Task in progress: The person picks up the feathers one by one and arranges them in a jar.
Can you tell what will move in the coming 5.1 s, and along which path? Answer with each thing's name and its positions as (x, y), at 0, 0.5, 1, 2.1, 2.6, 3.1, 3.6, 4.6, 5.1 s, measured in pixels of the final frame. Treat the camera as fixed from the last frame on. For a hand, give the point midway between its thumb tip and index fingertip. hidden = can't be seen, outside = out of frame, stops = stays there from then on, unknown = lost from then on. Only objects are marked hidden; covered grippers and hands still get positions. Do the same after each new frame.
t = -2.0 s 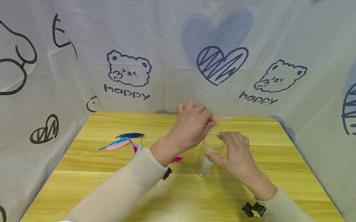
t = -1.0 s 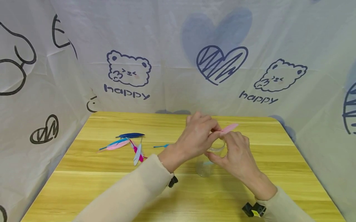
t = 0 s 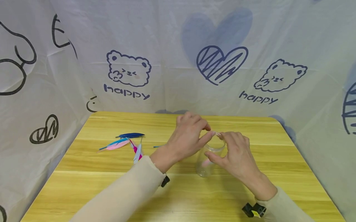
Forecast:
bright blue feather: (157, 147) (157, 147) (157, 147) (160, 135) (165, 136) (164, 137) (164, 137) (164, 135) (164, 134)
left hand: (208, 131) (182, 125) (174, 137) (167, 143) (161, 128) (157, 134) stops

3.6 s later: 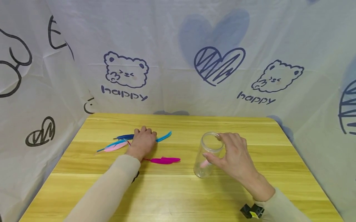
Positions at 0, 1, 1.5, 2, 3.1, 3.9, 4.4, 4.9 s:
bright blue feather: (161, 139) (161, 136) (162, 135) (163, 135) (169, 125) (177, 119) (186, 118) (189, 117)
left hand: (154, 136) (154, 138) (153, 137) (154, 133) (163, 127) (170, 122) (178, 121) (181, 120)

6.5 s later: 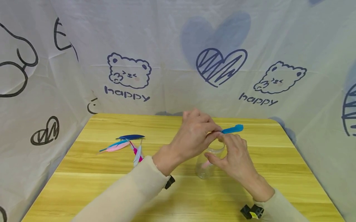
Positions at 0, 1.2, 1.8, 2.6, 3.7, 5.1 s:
bright blue feather: (229, 130) (209, 163) stops
magenta feather: (169, 161) (169, 161) (169, 161) (169, 161) (167, 153) (166, 151)
magenta feather: (166, 162) (166, 162) (166, 162) (166, 162) (164, 157) (173, 166)
left hand: (218, 132) (213, 134) (199, 127) (172, 132) (164, 159) (170, 157)

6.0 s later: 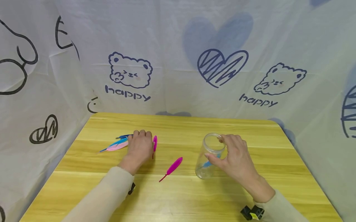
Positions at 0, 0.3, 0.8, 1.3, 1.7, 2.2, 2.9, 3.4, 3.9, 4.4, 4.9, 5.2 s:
magenta feather: (155, 146) (156, 143) (155, 143) (159, 144) (160, 145) (158, 142) (161, 144) (163, 139) (169, 131) (175, 125) (184, 122) (187, 119)
left hand: (151, 140) (153, 144) (152, 146) (150, 146) (152, 145) (152, 145) (153, 142) (154, 140) (162, 133) (170, 127) (180, 123) (184, 121)

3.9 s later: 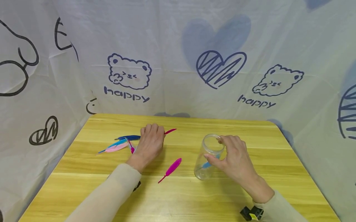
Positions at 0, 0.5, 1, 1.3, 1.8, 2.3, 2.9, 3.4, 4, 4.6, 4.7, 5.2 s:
magenta feather: (168, 132) (174, 126) (183, 123) (186, 120) (191, 122) (202, 121) (220, 123) (230, 136) (224, 141) (205, 163) stops
left hand: (161, 133) (169, 128) (179, 124) (183, 122) (187, 122) (196, 121) (213, 124) (221, 134) (216, 138) (211, 134) (208, 132) (185, 139)

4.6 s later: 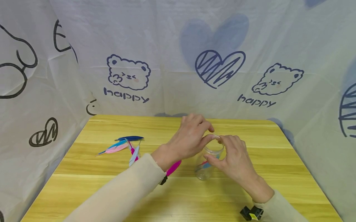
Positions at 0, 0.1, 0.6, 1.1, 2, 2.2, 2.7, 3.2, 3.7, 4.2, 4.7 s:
magenta feather: (172, 169) (172, 169) (172, 169) (172, 169) (170, 154) (166, 145) (171, 146) stops
left hand: (210, 134) (208, 132) (184, 139) (176, 159) (170, 160) (167, 152) (167, 142) (166, 142) stops

